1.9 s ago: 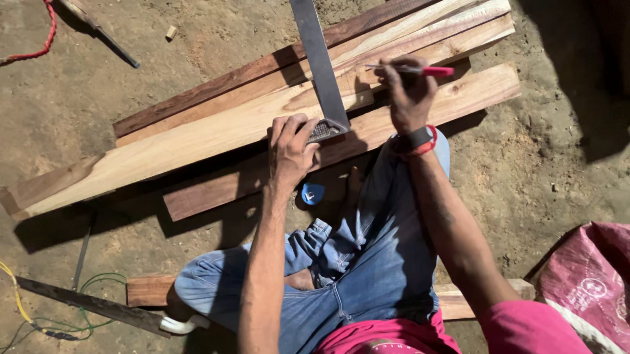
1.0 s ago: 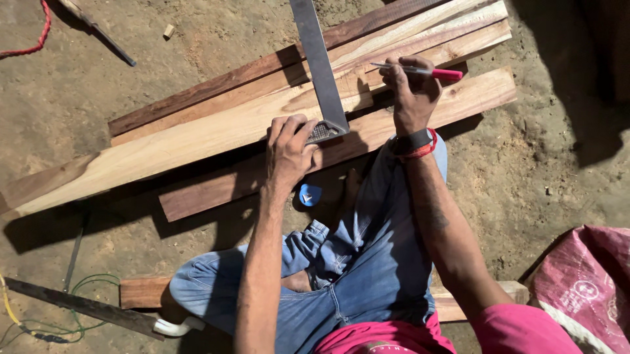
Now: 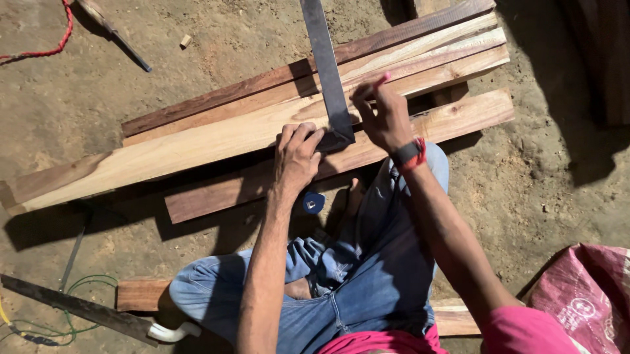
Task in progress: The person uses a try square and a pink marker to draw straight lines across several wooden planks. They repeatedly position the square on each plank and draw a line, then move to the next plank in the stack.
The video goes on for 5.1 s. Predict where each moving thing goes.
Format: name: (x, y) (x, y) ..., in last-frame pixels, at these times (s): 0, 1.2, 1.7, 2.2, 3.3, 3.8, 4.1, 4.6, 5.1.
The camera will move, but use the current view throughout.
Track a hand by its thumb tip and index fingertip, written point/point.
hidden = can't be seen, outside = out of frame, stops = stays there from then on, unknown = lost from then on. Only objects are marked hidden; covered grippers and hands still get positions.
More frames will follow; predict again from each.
metal try square: (331, 81) (331, 80) (331, 75) (327, 79) (313, 83) stops
pink marker pen: (376, 85) (370, 100) outside (482, 17) (414, 102) outside (458, 34) (377, 81) (359, 84)
left hand: (317, 154)/(322, 131) (317, 152)/(323, 132) (323, 147)/(328, 123) (319, 152)/(319, 129) (307, 158)/(307, 133) stops
right hand: (357, 97)/(360, 94) (364, 98)/(358, 92) (461, 29)/(464, 23) unknown

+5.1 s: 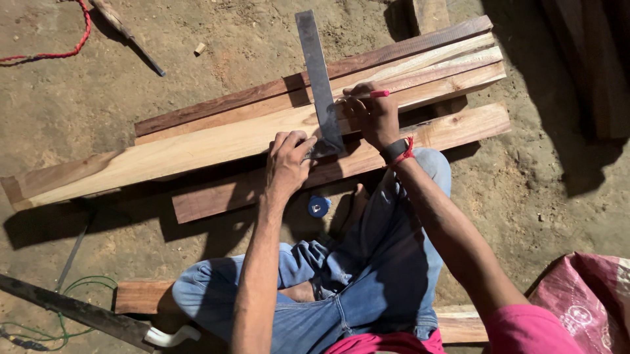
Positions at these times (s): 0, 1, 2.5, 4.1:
metal try square: (321, 90) (322, 92) (291, 100) (224, 205)
pink marker pen: (364, 95) (358, 109) (416, 136) hidden
left hand: (310, 162)/(314, 140) (309, 162)/(313, 145) (292, 175)/(288, 151) (274, 237)/(257, 228)
right hand: (351, 105)/(355, 94) (343, 114)/(338, 97) (394, 145)/(400, 136) outside

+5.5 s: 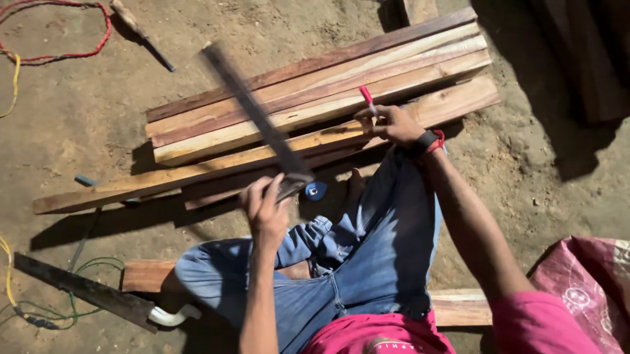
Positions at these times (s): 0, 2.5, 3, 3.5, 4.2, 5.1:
metal try square: (264, 126) (336, 105) stops
pink marker pen: (370, 103) hidden hidden (451, 33) (401, 118) (380, 136)
left hand: (288, 199)/(280, 180) (329, 169)/(332, 146) stops

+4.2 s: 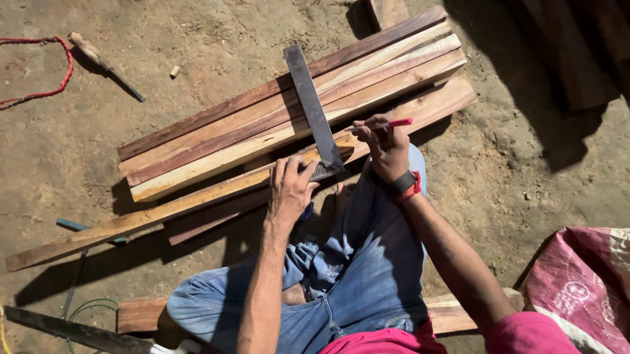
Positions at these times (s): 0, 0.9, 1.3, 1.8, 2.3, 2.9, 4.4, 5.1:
pink marker pen: (382, 125) (363, 145) (371, 160) (372, 142) (378, 160) (375, 163) (355, 155) (364, 165)
long pale tapered wooden plank: (187, 205) (182, 206) (184, 205) (183, 207) (184, 208) (185, 206) (233, 184) (186, 199)
right hand: (363, 130)/(365, 122) (350, 148)/(343, 136) (357, 162)/(349, 150) (353, 144)/(348, 133) (363, 161)/(355, 151) (357, 162)/(354, 157) (343, 158)/(334, 147) (355, 163)/(345, 157)

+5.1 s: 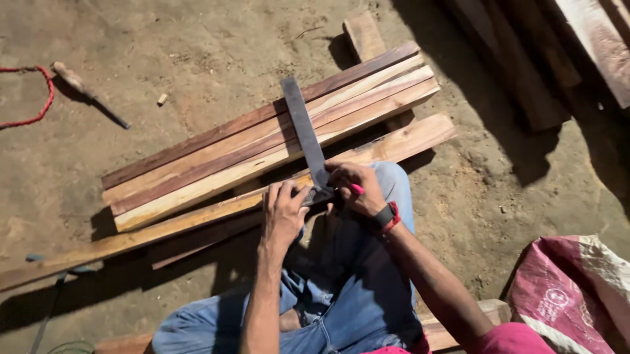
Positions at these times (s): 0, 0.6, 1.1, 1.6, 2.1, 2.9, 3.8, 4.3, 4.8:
metal try square: (309, 146) (311, 144) (293, 146) (298, 144) stops
pink marker pen: (351, 186) (363, 195) (374, 151) (352, 150) (348, 153) (346, 159) (353, 182) (339, 159) (322, 143)
left hand: (308, 211)/(309, 188) (309, 212)/(310, 187) (295, 211)/(292, 187) (297, 213)/(296, 189) (299, 212)/(299, 189) (301, 214)/(301, 189) (301, 213)/(301, 189) (298, 212)/(302, 190) (295, 210)/(299, 189)
right hand: (342, 184)/(333, 178) (349, 197)/(343, 194) (360, 155)/(354, 154) (344, 161)/(344, 153) (347, 166)/(343, 153) (337, 158)/(334, 153) (338, 186)/(333, 176) (331, 174)/(333, 168) (320, 159)/(322, 152)

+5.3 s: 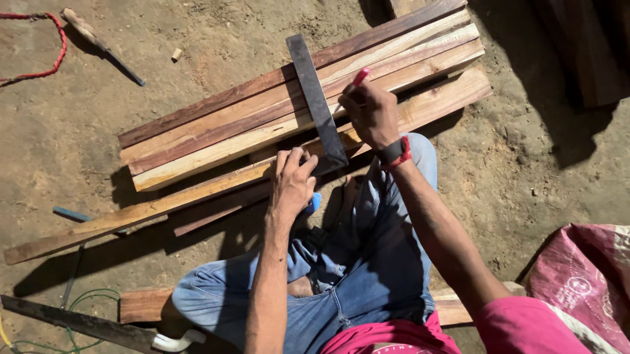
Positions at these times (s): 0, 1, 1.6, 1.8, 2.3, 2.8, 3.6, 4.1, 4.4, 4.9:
metal try square: (319, 108) (318, 111) (294, 109) (295, 109) (300, 109) stops
pink marker pen: (352, 87) (389, 133) (391, 131) (391, 130) (385, 130) (385, 130) (384, 131) (379, 119) (344, 134) (345, 143)
long pale tapered wooden plank: (187, 197) (196, 192) (202, 192) (203, 191) (198, 192) stops
left hand: (312, 178)/(316, 157) (316, 178)/(315, 153) (298, 184)/(294, 161) (300, 184)/(297, 159) (304, 182)/(302, 157) (304, 182)/(302, 157) (303, 184)/(301, 159) (305, 186)/(303, 158) (301, 184)/(303, 157) (298, 183)/(304, 158)
right hand: (343, 101)/(348, 96) (376, 141)/(376, 130) (378, 139)/(377, 128) (378, 138)/(377, 126) (373, 140)/(374, 128) (372, 140)/(374, 129) (373, 141)/(375, 131) (360, 130)/(360, 121) (334, 142)/(329, 130) (343, 155)/(331, 138)

